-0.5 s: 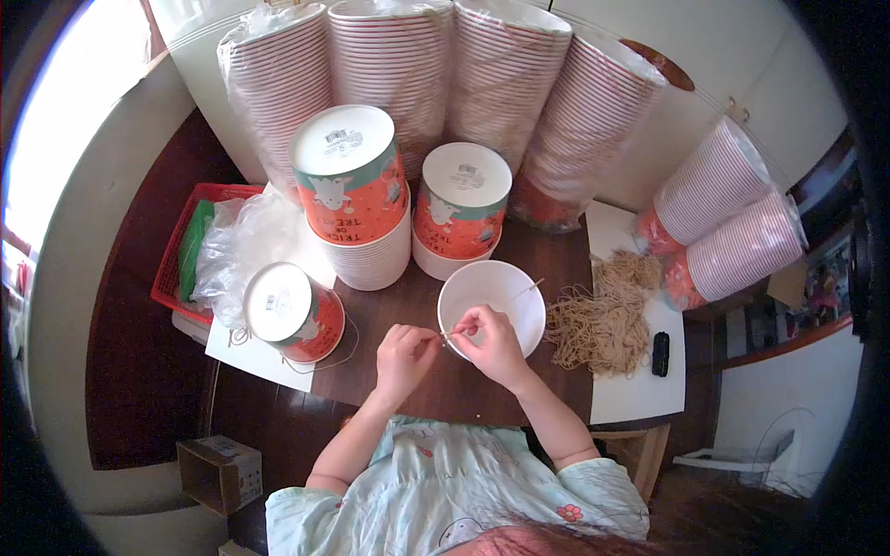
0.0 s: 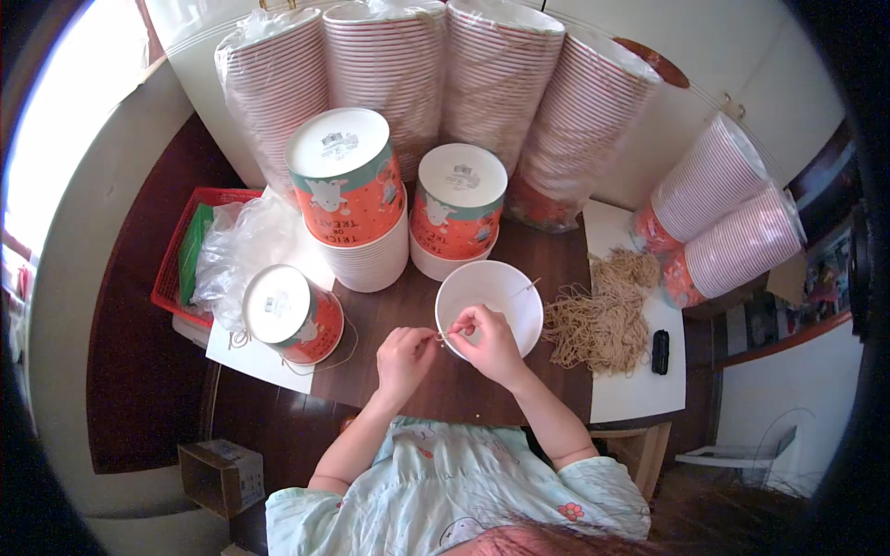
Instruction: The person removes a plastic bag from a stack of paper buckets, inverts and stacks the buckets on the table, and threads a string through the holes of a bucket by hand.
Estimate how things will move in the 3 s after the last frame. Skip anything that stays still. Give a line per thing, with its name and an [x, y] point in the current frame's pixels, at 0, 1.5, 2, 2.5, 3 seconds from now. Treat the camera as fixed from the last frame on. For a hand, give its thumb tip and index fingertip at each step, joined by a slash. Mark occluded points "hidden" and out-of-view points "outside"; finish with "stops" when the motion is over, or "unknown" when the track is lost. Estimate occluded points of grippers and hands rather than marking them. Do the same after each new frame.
left hand: [432, 343]/[430, 335] [435, 330]/[439, 334] [435, 334]/[441, 329] [434, 330]/[434, 330] [416, 319]/[417, 322]

